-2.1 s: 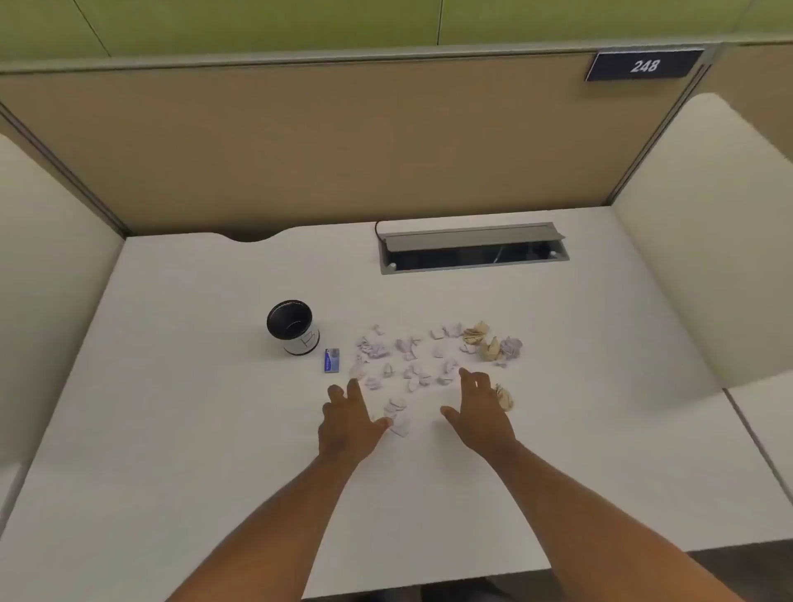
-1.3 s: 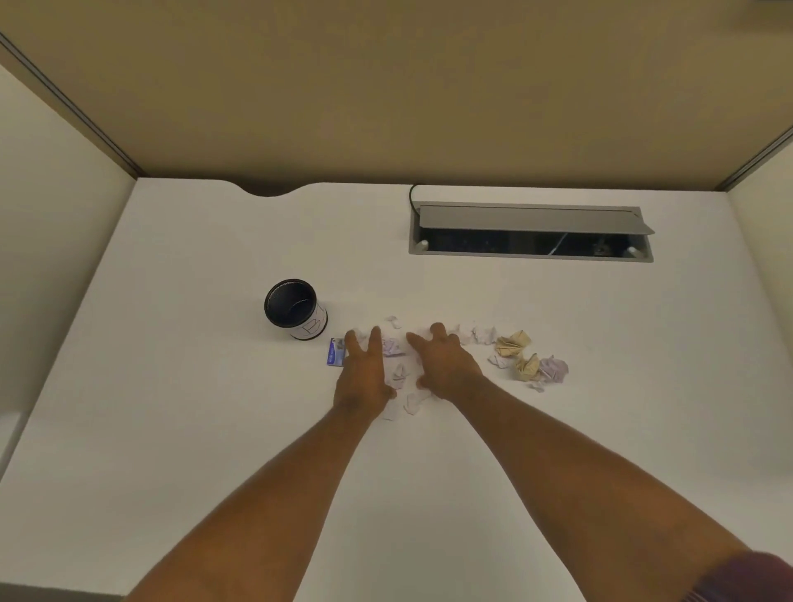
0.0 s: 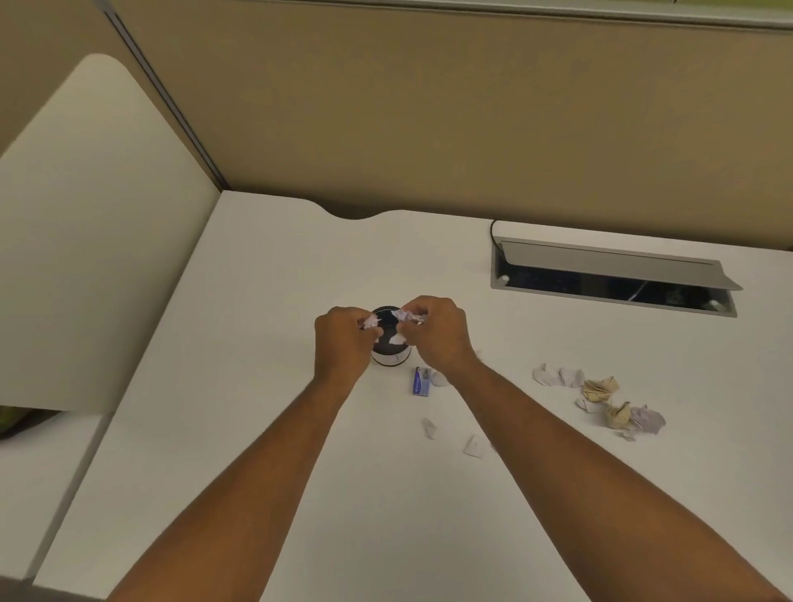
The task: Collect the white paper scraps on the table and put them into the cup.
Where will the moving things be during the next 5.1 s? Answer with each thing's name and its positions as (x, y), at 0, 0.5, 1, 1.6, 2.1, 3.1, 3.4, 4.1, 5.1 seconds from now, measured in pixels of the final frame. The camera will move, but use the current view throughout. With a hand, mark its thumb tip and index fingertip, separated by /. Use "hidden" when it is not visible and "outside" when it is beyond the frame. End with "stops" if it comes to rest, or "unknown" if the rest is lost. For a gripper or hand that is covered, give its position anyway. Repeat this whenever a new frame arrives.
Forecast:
bunch of white paper scraps: (393, 323) (385, 338) (385, 338) (385, 338) (385, 338) (385, 338) hidden hidden hidden
bunch of white paper scraps: hidden hidden (483, 393) (483, 393) (475, 394) (477, 371) (396, 327) (393, 336) (393, 336)
left hand: (375, 331)/(375, 332) (371, 337)/(367, 318) (421, 359)/(420, 352) (499, 412)/(463, 371) (480, 424)/(469, 377) (417, 377)/(427, 372) (366, 338)/(370, 337) (386, 338)/(375, 317) (487, 465)/(468, 434)
right hand: (401, 325)/(400, 320) (401, 326)/(396, 313) (515, 349)/(514, 338) (524, 375)/(545, 368) (500, 420)/(496, 410) (477, 378)/(477, 372) (403, 335)/(399, 325) (442, 324)/(427, 319) (515, 434)/(501, 413)

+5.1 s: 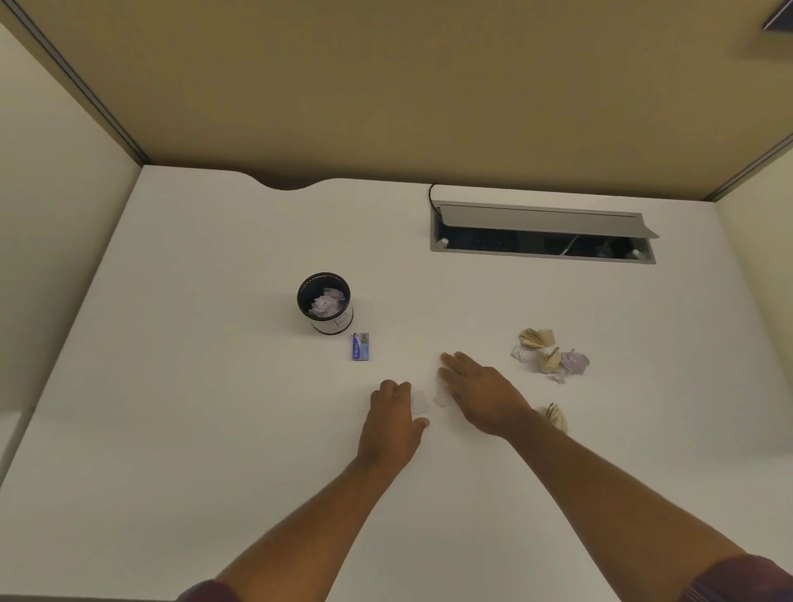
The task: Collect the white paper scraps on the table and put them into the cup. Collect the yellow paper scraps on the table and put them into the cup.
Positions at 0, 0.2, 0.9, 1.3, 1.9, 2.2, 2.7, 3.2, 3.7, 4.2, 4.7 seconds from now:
crumpled yellow paper scrap: (537, 339) (537, 339) (537, 339) (537, 339) (537, 339) (537, 339) (537, 339) (537, 339) (537, 339) (525, 341) (474, 334)
few small white paper scraps: (428, 400) (428, 400) (448, 398) (417, 392) (326, 300) stops
left hand: (427, 418)/(409, 391) (440, 416)/(421, 380) (443, 403)/(441, 402) (417, 394)/(417, 394) (314, 296)/(310, 295) (296, 293)/(307, 286) (336, 302)/(341, 302) (461, 367)/(459, 347) (520, 354)/(554, 325) (521, 350)/(513, 352) (474, 348)/(477, 340)
right hand: (452, 387)/(440, 369) (465, 393)/(465, 358) (468, 393)/(466, 396) (461, 391)/(465, 393) (330, 293)/(333, 296) (337, 285)/(331, 285) (376, 312)/(371, 315) (552, 373)/(557, 359) (557, 377)/(562, 338) (570, 381)/(551, 369) (556, 366)/(558, 353)

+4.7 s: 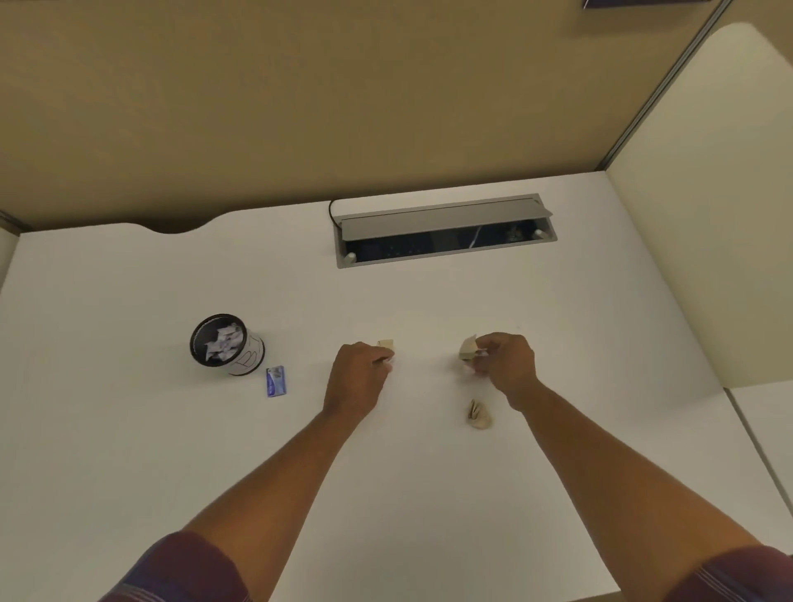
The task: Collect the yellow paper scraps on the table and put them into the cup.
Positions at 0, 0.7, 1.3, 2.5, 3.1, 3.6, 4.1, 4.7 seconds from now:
crumpled yellow paper ball: (478, 415) hidden hidden hidden hidden (433, 427) (244, 347) (227, 346)
crumpled yellow paper scrap: (385, 346) (225, 340) hidden hidden hidden hidden hidden hidden
crumpled yellow and white paper wad: (471, 351) (240, 311) hidden (218, 347) (218, 347) (218, 347) (218, 347) hidden
left hand: (384, 362)/(387, 353) (220, 345)/(220, 334) (185, 351)/(187, 339) (229, 422)/(214, 397) (295, 444)/(276, 415) (287, 449)/(270, 414) (248, 450)/(227, 413) (245, 447)/(225, 405)
right hand: (468, 363)/(468, 350) (234, 332)/(239, 312) (222, 349)/(216, 346) (393, 352)/(387, 352) (455, 425)/(477, 398) (429, 425)/(433, 437) (247, 338)/(252, 343) (243, 345)/(237, 344)

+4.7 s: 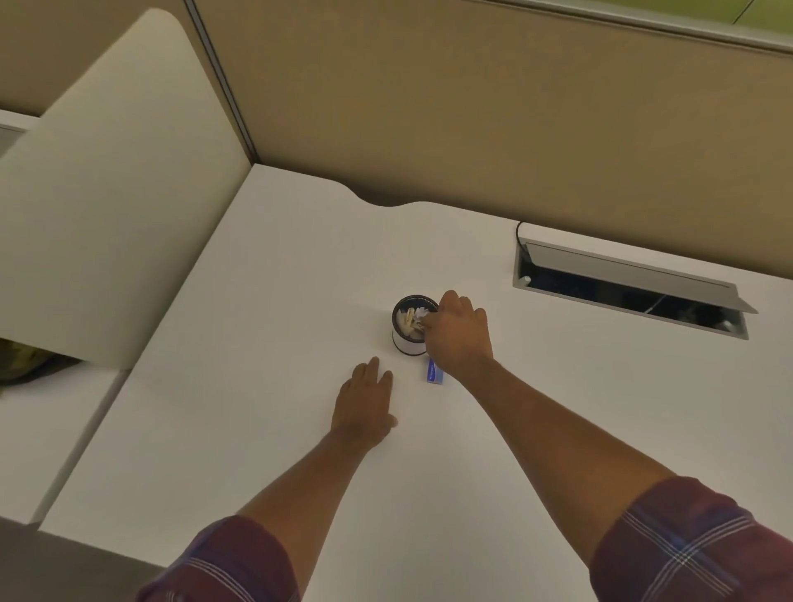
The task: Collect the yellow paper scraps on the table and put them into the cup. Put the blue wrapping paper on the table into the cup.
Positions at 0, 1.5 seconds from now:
blue wrapper: (434, 372) (434, 311)
right hand: (437, 328)/(427, 324) (430, 328)/(442, 306)

